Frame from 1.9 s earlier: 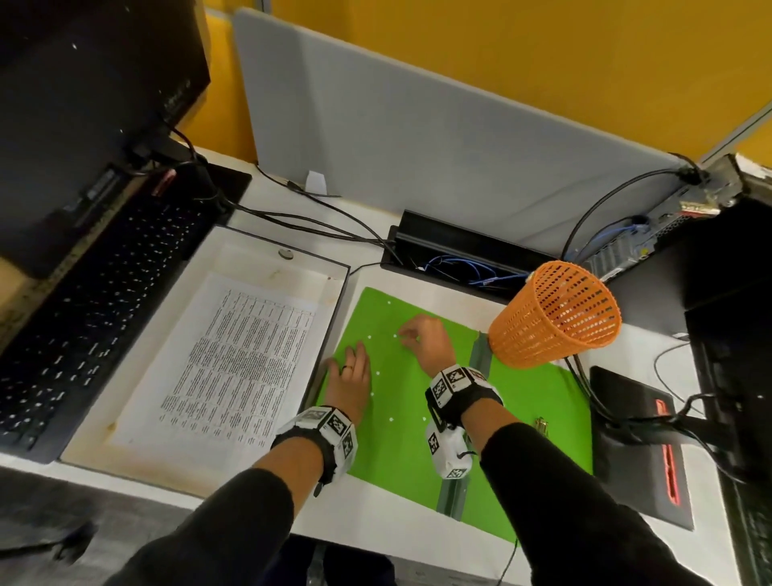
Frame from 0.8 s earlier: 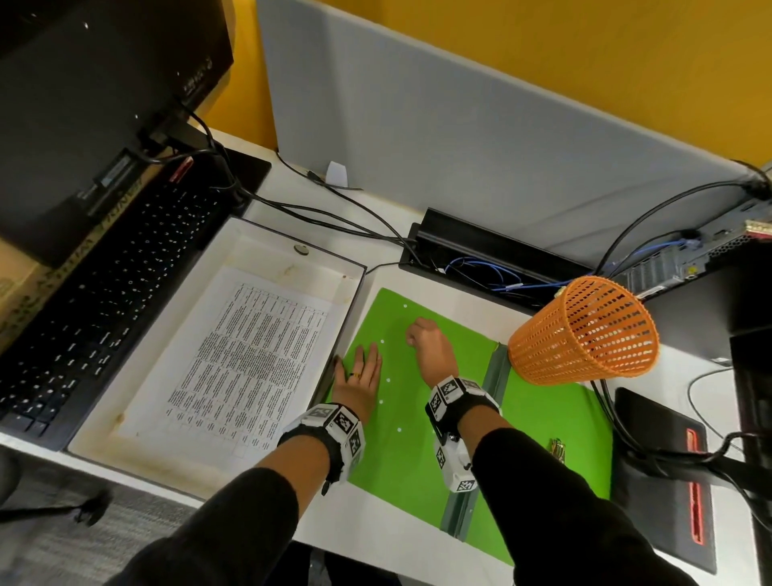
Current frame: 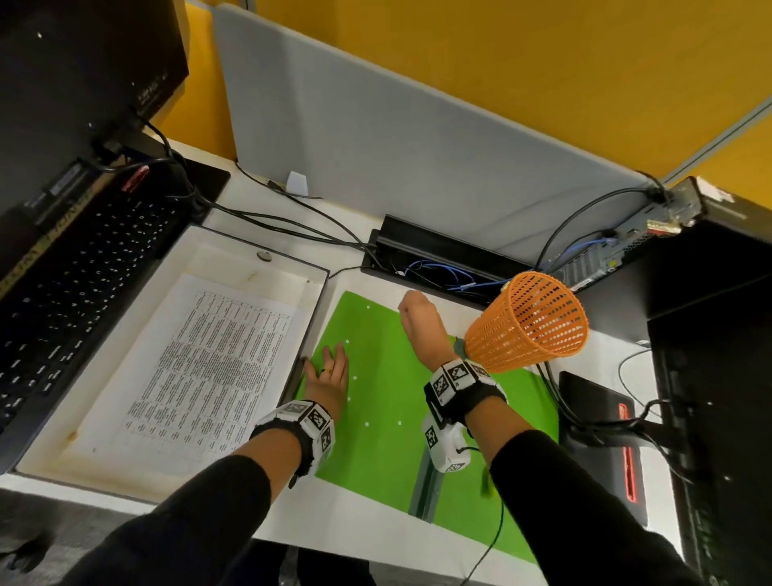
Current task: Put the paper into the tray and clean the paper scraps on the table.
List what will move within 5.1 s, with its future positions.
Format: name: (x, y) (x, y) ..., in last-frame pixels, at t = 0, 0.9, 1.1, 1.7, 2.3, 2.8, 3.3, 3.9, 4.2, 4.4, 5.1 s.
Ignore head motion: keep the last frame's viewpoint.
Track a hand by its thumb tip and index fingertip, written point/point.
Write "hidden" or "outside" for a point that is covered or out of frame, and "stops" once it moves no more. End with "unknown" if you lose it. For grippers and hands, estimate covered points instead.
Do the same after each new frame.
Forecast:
left hand: (325, 411)/(343, 351) (325, 406)/(341, 351) (326, 407)/(342, 351) (324, 415)/(343, 353) (329, 400)/(344, 356) (325, 403)/(342, 355) (324, 412)/(342, 355) (334, 395)/(341, 352) (330, 404)/(342, 354) (327, 413)/(343, 353) (323, 442)/(338, 359)
right hand: (413, 313)/(404, 311) (555, 299)/(543, 296) (507, 263)/(513, 270) (374, 312)/(369, 310) (369, 308)/(367, 309) (384, 318)/(369, 307) (404, 301)/(386, 294) (547, 305)/(548, 300) (556, 312)/(545, 304) (551, 303)/(539, 302) (420, 391)/(417, 385)

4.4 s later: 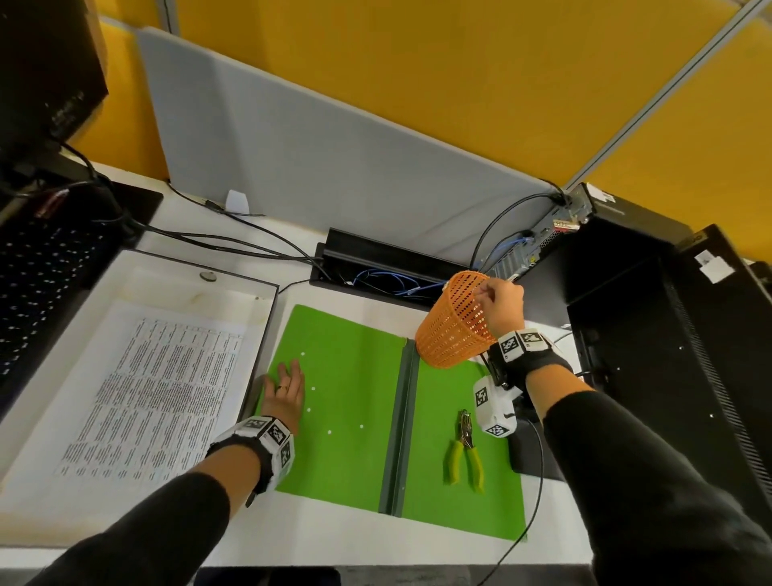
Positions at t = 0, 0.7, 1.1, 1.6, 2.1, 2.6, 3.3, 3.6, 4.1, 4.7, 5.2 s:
left hand: (288, 426)/(300, 365) (286, 457)/(295, 372) stops
right hand: (486, 298)/(476, 297) (378, 392)/(375, 387) (365, 435)/(365, 428) (361, 430)/(363, 431) (382, 436)/(366, 416) (412, 398)/(394, 384) (501, 305)/(493, 299) (482, 298)/(477, 301) (337, 423)/(340, 417) (329, 436)/(331, 432) (336, 446)/(331, 435)

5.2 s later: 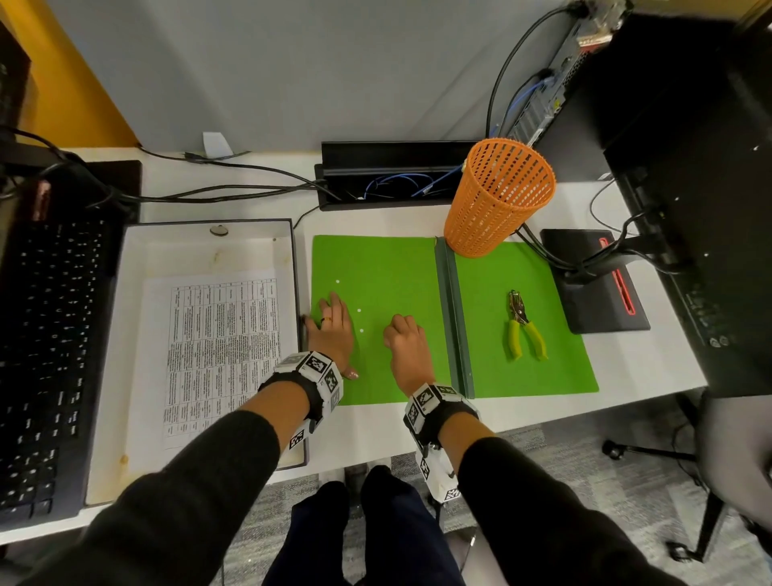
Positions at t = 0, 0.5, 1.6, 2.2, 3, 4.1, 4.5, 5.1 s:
right hand: (397, 354)/(389, 346) (409, 349)/(395, 344) (393, 346)/(390, 342) (390, 345)/(387, 345) (405, 322)/(399, 314) (503, 156)/(506, 161) (370, 333)/(368, 329) (362, 334)/(361, 332)

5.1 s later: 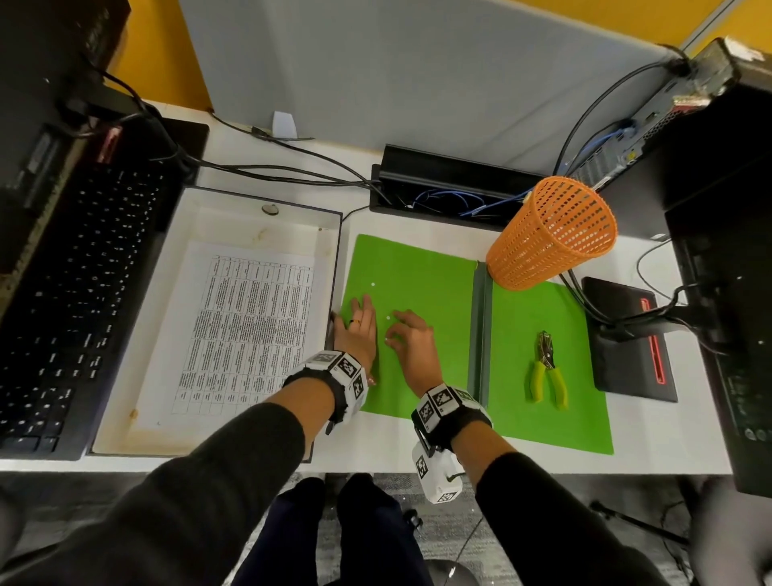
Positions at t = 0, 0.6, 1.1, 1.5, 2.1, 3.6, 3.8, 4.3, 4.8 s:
right hand: (386, 342)/(385, 339) (396, 349)/(387, 339) (389, 340)/(388, 338) (399, 350)/(387, 335) (391, 341)/(391, 339) (561, 205)/(558, 210) (605, 205)/(597, 201) (591, 218)/(597, 210) (530, 198)/(530, 205)

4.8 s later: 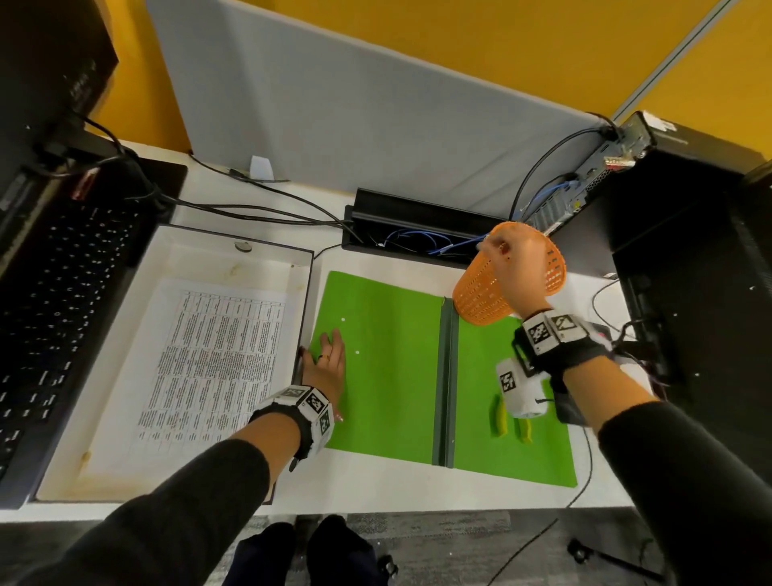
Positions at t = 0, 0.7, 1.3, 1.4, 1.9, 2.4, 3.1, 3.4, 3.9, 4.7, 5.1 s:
left hand: (342, 416)/(340, 336) (342, 413)/(338, 336) (340, 410)/(336, 336) (341, 409)/(337, 337) (342, 416)/(337, 335) (342, 418)/(336, 336) (341, 416)/(337, 336) (341, 416)/(337, 336) (341, 417)/(337, 336) (349, 364)/(340, 326) (333, 323)/(338, 313)
right hand: (486, 243)/(486, 249) (360, 358)/(357, 350) (363, 360)/(359, 355) (367, 361)/(360, 353) (378, 357)/(365, 345) (364, 350)/(364, 345) (371, 351)/(366, 352) (367, 348)/(366, 347) (366, 350)/(366, 348) (402, 354)/(391, 351) (401, 354)/(397, 353)

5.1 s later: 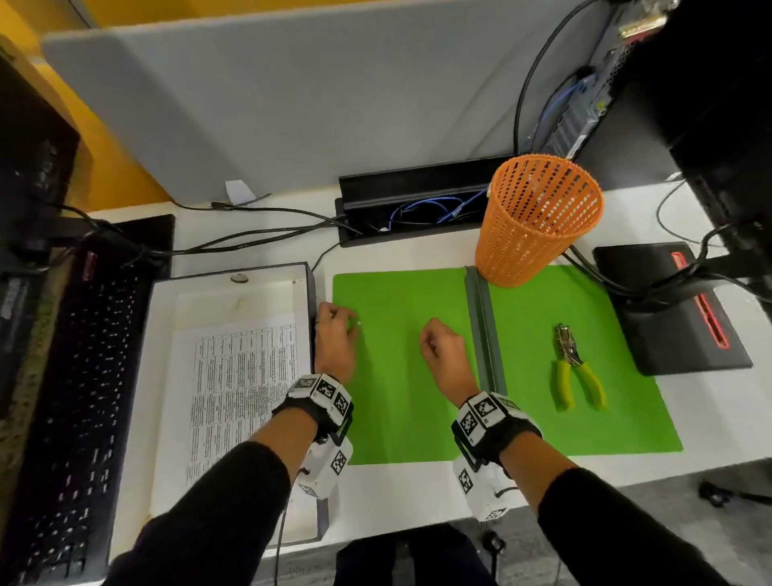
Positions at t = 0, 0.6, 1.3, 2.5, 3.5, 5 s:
left hand: (348, 329)/(352, 317) (354, 325)/(356, 325) (356, 328)/(354, 324) (353, 328)/(355, 330) (457, 186)/(459, 189) (554, 184)/(550, 171)
right hand: (429, 344)/(423, 345) (428, 343)/(424, 341) (429, 346)/(423, 343) (428, 347)/(423, 342) (521, 195)/(518, 183) (554, 186)/(552, 184)

